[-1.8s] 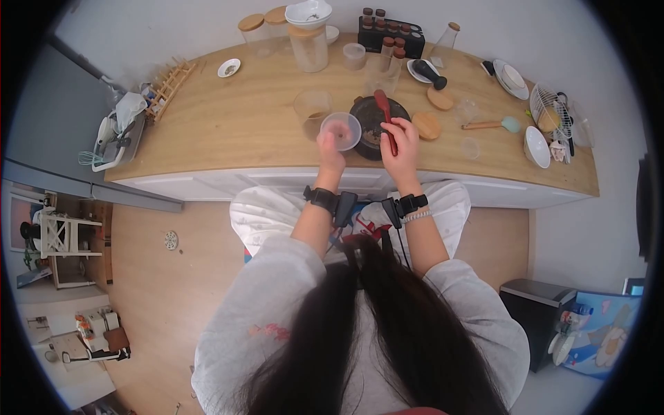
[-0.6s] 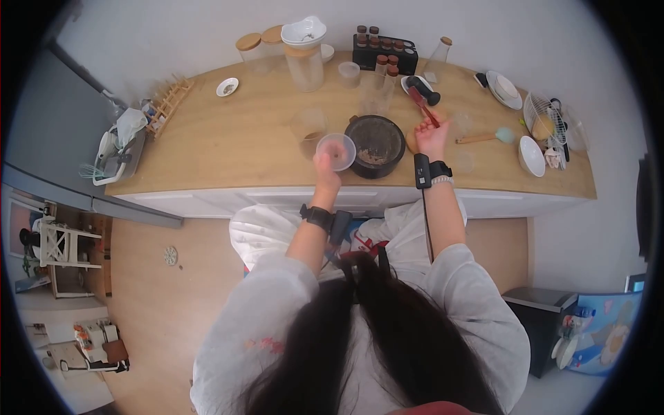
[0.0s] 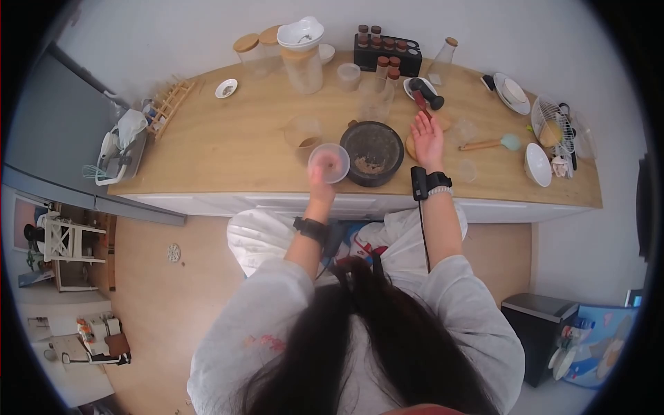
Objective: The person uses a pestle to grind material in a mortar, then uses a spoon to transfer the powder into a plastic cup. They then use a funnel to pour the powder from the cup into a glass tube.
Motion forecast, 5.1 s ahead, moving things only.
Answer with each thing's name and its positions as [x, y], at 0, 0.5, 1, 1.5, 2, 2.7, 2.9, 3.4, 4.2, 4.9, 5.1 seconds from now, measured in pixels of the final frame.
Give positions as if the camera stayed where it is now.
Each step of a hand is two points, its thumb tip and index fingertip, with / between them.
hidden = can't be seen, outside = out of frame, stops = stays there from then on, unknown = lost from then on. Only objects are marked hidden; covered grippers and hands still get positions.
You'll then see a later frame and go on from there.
clear plastic funnel: [329, 164] [330, 162] [328, 164] [328, 165] [328, 165] [328, 165] [329, 165] [328, 161] [315, 158] [291, 151] [311, 157]
glass tube: hidden hidden hidden hidden hidden hidden hidden hidden [331, 183] [333, 195] [341, 205]
red spatula spoon: [423, 107] [426, 111] [425, 110] [429, 114] [425, 120] [425, 120] [425, 120] [421, 118] [419, 118] [418, 147] [418, 147]
left hand: [314, 166]/[329, 153] [316, 165]/[333, 153] [317, 168]/[332, 154] [314, 169]/[331, 156] [315, 169]/[331, 157] [315, 168]/[331, 156] [315, 167]/[332, 156] [312, 162]/[333, 159] [289, 154]/[325, 158] [261, 140]/[312, 156] [278, 141]/[334, 165]
right hand: [434, 121]/[431, 114] [430, 123]/[429, 114] [435, 123]/[426, 113] [439, 124]/[429, 113] [441, 124]/[428, 115] [429, 122]/[422, 116] [427, 123]/[423, 116] [433, 121]/[432, 114] [430, 129]/[428, 120] [422, 140]/[418, 126] [424, 152]/[425, 117]

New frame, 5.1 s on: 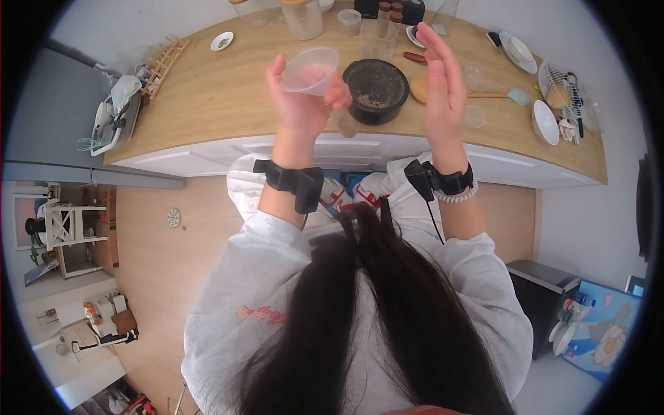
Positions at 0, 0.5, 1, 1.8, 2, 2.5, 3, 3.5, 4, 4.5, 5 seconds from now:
clear plastic funnel: [310, 73] [354, 98] [355, 103] [340, 102] [327, 100] [320, 91] [319, 97] stops
glass tube: [344, 122] [360, 141] [354, 143] [337, 135] [328, 129] hidden hidden hidden hidden hidden hidden
red spatula spoon: [419, 59] [419, 59] [419, 59] [419, 59] [419, 59] [419, 59] [417, 49] [412, 48] [394, 28] [336, 35] [329, 37]
left hand: [276, 57]/[335, 81] [315, 76]/[375, 97] [307, 85]/[366, 96] [306, 89]/[349, 101] [298, 90]/[334, 98] [300, 84]/[326, 90] [297, 96]/[320, 89] stops
right hand: [433, 62]/[431, 32] [404, 74]/[362, 57] [402, 82]/[342, 89] [463, 72]/[412, 60] [456, 79]/[431, 74] [432, 85]/[429, 82] [440, 72]/[440, 64] [439, 65]/[442, 61] [433, 62]/[430, 57] [384, 48]/[382, 53] [387, 41]/[381, 62]

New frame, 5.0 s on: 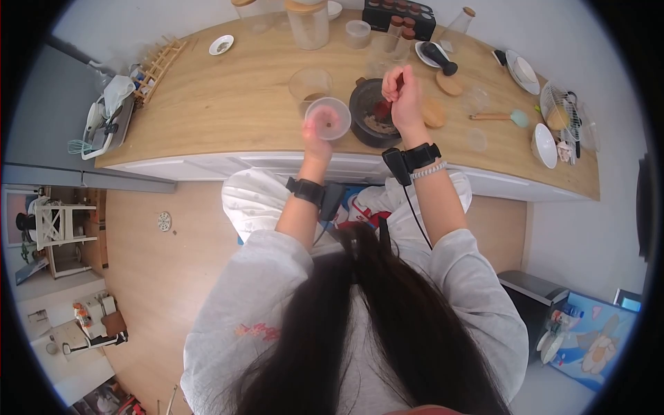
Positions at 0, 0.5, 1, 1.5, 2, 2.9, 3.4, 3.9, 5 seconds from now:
left hand: [307, 119]/[331, 112] [303, 123]/[330, 113] [303, 122]/[330, 111] [303, 122]/[330, 111] [310, 118]/[330, 108] [320, 113]/[344, 111] unknown
right hand: [405, 67]/[396, 89] [432, 76]/[413, 95] [429, 77]/[410, 97] [424, 76]/[408, 97] [407, 75]/[401, 98] [425, 75]/[410, 97] [425, 76]/[409, 99] [415, 75]/[403, 98] [426, 80]/[410, 99]

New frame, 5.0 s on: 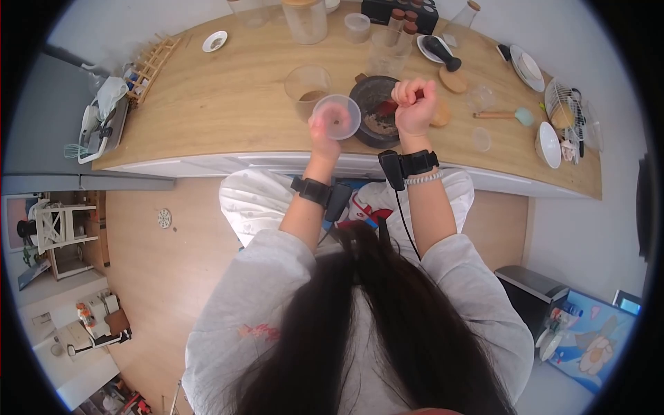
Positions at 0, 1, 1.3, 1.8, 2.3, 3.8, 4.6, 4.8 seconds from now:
right hand: [430, 80]/[413, 100] [414, 78]/[402, 103] [414, 72]/[402, 94] [420, 77]/[411, 87] [407, 102]/[409, 96] [403, 105]/[402, 106] [408, 99]/[402, 101] [407, 102]/[402, 107]

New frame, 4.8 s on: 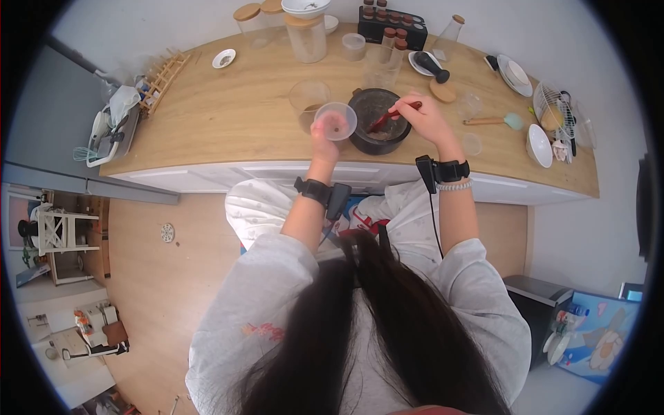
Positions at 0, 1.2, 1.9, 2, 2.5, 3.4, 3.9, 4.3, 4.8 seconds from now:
red spatula spoon: [391, 114] [376, 116] [394, 104] [393, 105] [371, 117] [369, 103] [371, 102] [371, 101] [375, 98]
right hand: [398, 107]/[394, 112] [373, 108]/[385, 114] [390, 77]/[402, 93] [392, 78]/[401, 95] [356, 87]/[368, 96] [367, 66]/[377, 85] [372, 65]/[380, 87] [372, 64]/[380, 87] [381, 66]/[385, 88]

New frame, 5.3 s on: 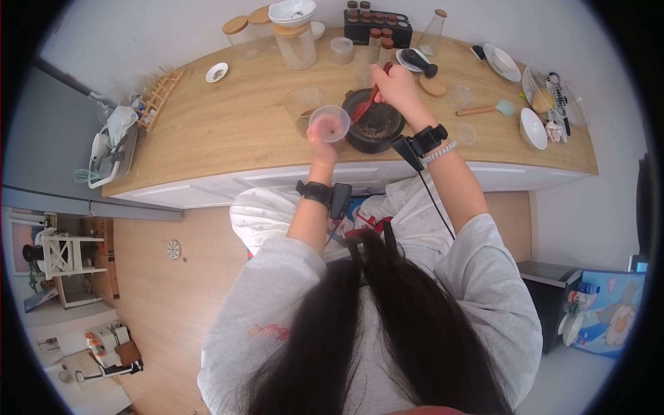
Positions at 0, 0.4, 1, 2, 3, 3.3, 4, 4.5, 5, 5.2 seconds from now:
red spatula spoon: [370, 98] [372, 98] [372, 99] [372, 98] [374, 99] [377, 98] [381, 100] [384, 97] [364, 104] [371, 102]
left hand: [310, 124]/[336, 122] [308, 124]/[335, 122] [308, 124]/[336, 122] [307, 123]/[336, 122] [309, 123]/[335, 121] [308, 123]/[335, 122] [305, 122]/[334, 122] [308, 122]/[335, 121] [309, 123]/[339, 106] [308, 124]/[337, 109]
right hand: [375, 68]/[378, 89] [376, 67]/[379, 87] [377, 68]/[379, 89] [377, 68]/[379, 88] [383, 68]/[381, 87] [386, 69]/[384, 86] [397, 75]/[390, 90] [410, 69]/[400, 83] [375, 90]/[370, 95] [389, 85]/[381, 93]

